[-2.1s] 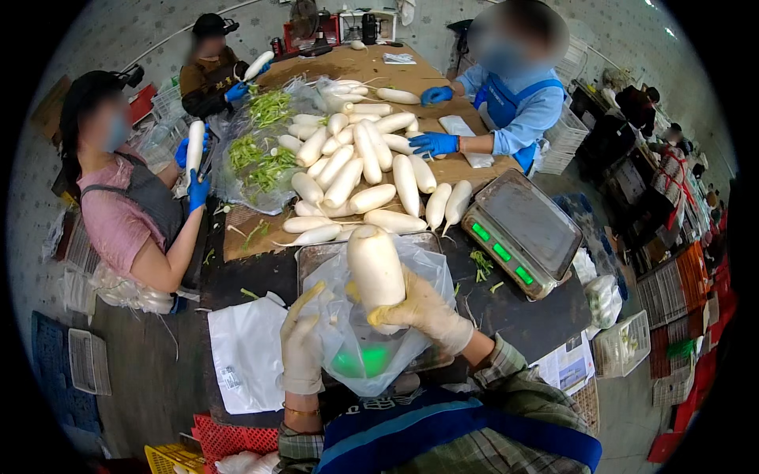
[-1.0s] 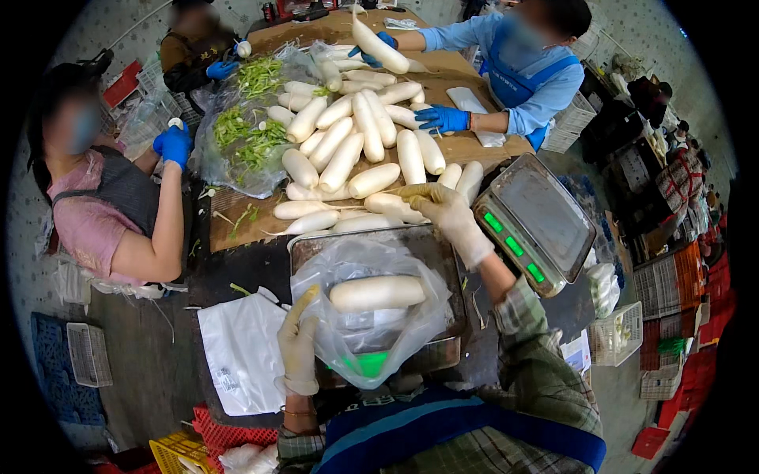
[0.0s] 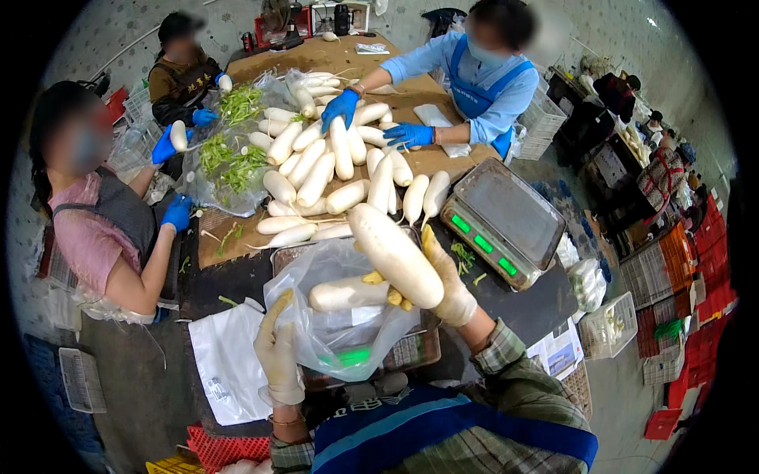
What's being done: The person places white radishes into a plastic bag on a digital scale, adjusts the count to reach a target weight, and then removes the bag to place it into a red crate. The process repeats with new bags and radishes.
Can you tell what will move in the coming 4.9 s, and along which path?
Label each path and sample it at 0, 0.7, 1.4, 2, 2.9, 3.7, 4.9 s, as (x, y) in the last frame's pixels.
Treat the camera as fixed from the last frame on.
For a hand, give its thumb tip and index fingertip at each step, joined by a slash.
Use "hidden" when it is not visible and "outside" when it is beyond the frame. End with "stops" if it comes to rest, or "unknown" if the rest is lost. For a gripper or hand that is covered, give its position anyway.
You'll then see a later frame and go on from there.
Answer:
clear plastic bag: (342, 310) (334, 315) (352, 307) (355, 299) (346, 306) (355, 291) (350, 293)
white radish: (396, 255) (368, 272) (356, 310) stops
long-tailed white radish: (381, 184) (381, 184) (381, 184) (382, 187) (350, 274) (346, 290) (346, 290)
left hand: (288, 328)/(286, 298) (290, 330)/(286, 299) (317, 317)/(319, 291) (311, 309)/(316, 282) (291, 320)/(287, 290) (324, 308)/(324, 279) (323, 310)/(323, 283)
right hand: (438, 228)/(380, 244) (408, 258)/(353, 260) (365, 244)/(358, 228) (376, 191)/(395, 175) (355, 279)/(352, 248) (418, 238)/(398, 235) (401, 209)/(431, 186)

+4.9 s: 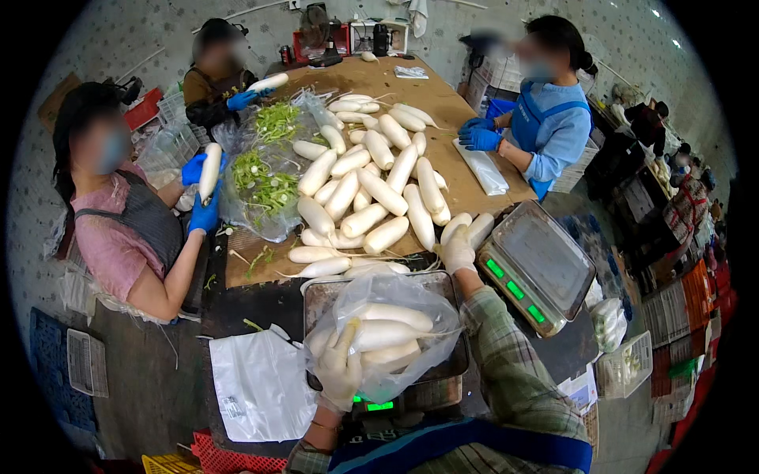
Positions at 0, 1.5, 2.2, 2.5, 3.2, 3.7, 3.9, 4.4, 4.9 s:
clear plastic bag: (382, 334) (367, 329) (378, 332) (374, 353) (397, 367) (404, 383) (392, 358) (401, 336) (404, 344)
white radish: (395, 316) (395, 316) (395, 316) (382, 336) hidden hidden hidden hidden hidden
small white radish: (455, 229) (364, 349) (364, 349) hidden hidden hidden hidden hidden hidden
left hand: (352, 349)/(355, 322) (285, 363)/(274, 332) (332, 342)/(306, 322) (243, 320)/(263, 299) (361, 339)/(398, 326) (417, 393)/(443, 382) (355, 334)/(386, 342) (377, 357)/(357, 342) (342, 336)/(351, 347)
right hand: (436, 245)/(467, 223) (406, 335)/(418, 318) (435, 322)/(456, 318) (491, 247)/(483, 253) (421, 354)/(406, 326) (433, 354)/(393, 344) (399, 364)/(386, 348) (428, 345)/(433, 323) (430, 353)/(434, 337)

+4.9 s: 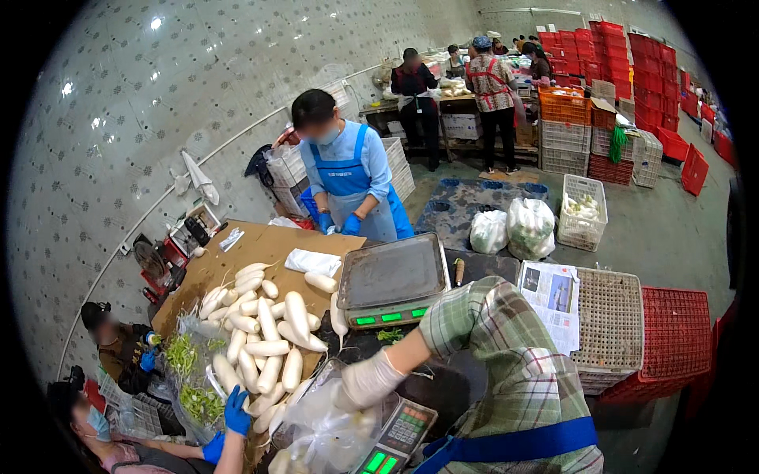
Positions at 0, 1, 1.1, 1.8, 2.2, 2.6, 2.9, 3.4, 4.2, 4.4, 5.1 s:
left hand: (283, 448)/(297, 450) (285, 454)/(303, 457) (289, 455)/(307, 458) (281, 443)/(274, 430) (243, 434)/(263, 418) (220, 429)/(269, 414) (219, 434)/(266, 417) (233, 450)/(244, 447) (321, 422)/(320, 423) (318, 424)/(320, 423) (319, 424)/(311, 415)
right hand: (365, 413)/(356, 402) (284, 426)/(269, 434) (285, 423)/(269, 433) (297, 428)/(293, 428) (329, 449)/(322, 442) (348, 460)/(338, 456) (343, 447)/(337, 441) (328, 436)/(323, 431) (388, 390)/(383, 347) (419, 378)/(419, 350) (433, 384)/(427, 359)

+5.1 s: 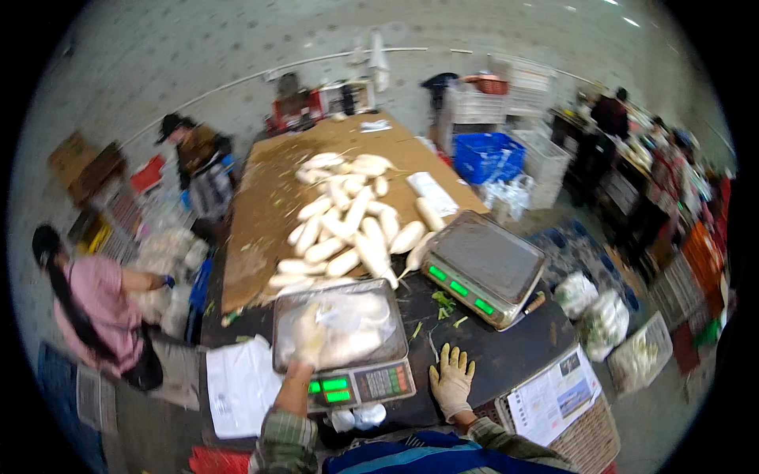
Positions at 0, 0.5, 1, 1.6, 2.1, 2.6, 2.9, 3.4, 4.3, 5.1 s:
clear plastic bag: (342, 328) (349, 439) outside hidden hidden hidden hidden hidden hidden hidden
clear plastic bag: (241, 385) (241, 385) (241, 385) (241, 385) (241, 385) (241, 385) (241, 385) (241, 385) (252, 385) (289, 379)
left hand: (326, 318)/(327, 307) (327, 427)/(322, 430) outside unknown
right hand: (434, 368)/(450, 345) (436, 366)/(446, 342) (439, 346)/(446, 327) (437, 366)/(435, 351) (435, 378)/(446, 361) outside/(386, 472) outside (371, 432)/(344, 421) (315, 438)/(307, 430) (297, 382)/(296, 379)

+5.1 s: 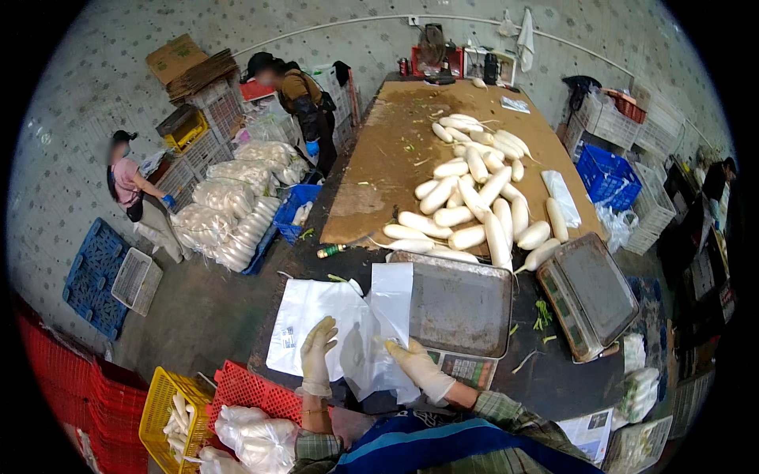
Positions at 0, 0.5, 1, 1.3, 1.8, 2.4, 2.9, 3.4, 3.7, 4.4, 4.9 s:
clear plastic bag: (377, 338) (424, 253) (413, 320) (430, 319) (440, 289) (426, 274) (388, 332) (392, 324) (400, 316) (460, 303) (443, 309)
long-tailed white radish: hidden hidden hidden hidden hidden hidden hidden (459, 262) (451, 262) (593, 229) (433, 304)
left hand: (327, 330)/(336, 322) (346, 330)/(344, 323) (371, 323)/(371, 330) (401, 320)/(394, 330) (359, 322)/(356, 314) (388, 300)/(382, 284) (309, 334)/(297, 314) (326, 319)/(315, 300) (336, 310)/(330, 293) (393, 283)/(401, 267) (376, 274)/(394, 261)
right hand: (385, 343)/(381, 338) (493, 283)/(474, 252) (480, 282)/(481, 272) (447, 315)/(431, 330) (520, 274)/(510, 271) (501, 263)/(511, 238) (459, 252)/(457, 254) (467, 246)/(472, 249) (458, 263)/(464, 260) (618, 233)/(583, 216) (433, 329)/(439, 288)

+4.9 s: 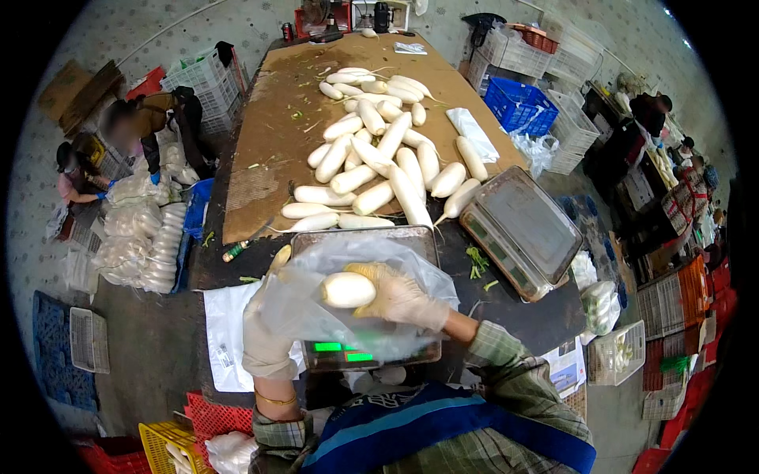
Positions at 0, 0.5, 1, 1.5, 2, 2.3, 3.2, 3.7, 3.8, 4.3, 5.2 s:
clear plastic bag: (359, 299) (356, 283) (364, 281) (354, 283) (366, 271) (361, 273) (364, 281) (375, 273) (376, 272) (376, 273) (363, 290)
long-tailed white radish: (350, 289) (346, 263) stops
large white radish: (409, 197) (406, 200) (410, 175) (341, 286) (370, 275) stops
white radish: (374, 198) (374, 198) (374, 198) (374, 198) (374, 198) (368, 207) (352, 270) (373, 260) stops
short plump white radish: (447, 180) (447, 180) (447, 180) (447, 180) (447, 180) (447, 180) (447, 180) (451, 174) (449, 176) (472, 204) (361, 318)
left hand: (274, 282)/(289, 258) (273, 288)/(281, 270) (295, 305)/(292, 266) (273, 294)/(270, 252) (324, 285)/(323, 257) (319, 288)/(318, 260) (287, 303)/(279, 263) (321, 291)/(322, 264) (310, 291)/(310, 263) (302, 315)/(296, 280) (258, 331)/(238, 297)
right hand: (359, 316)/(351, 269) (393, 183)/(401, 173) (414, 194)/(430, 161) (364, 312)/(352, 254) (366, 209)/(362, 203) (373, 209)/(363, 198) (347, 298)/(336, 268) (441, 197)/(433, 175) (439, 197)/(434, 179) (519, 192)/(506, 184) (451, 306)/(449, 295)

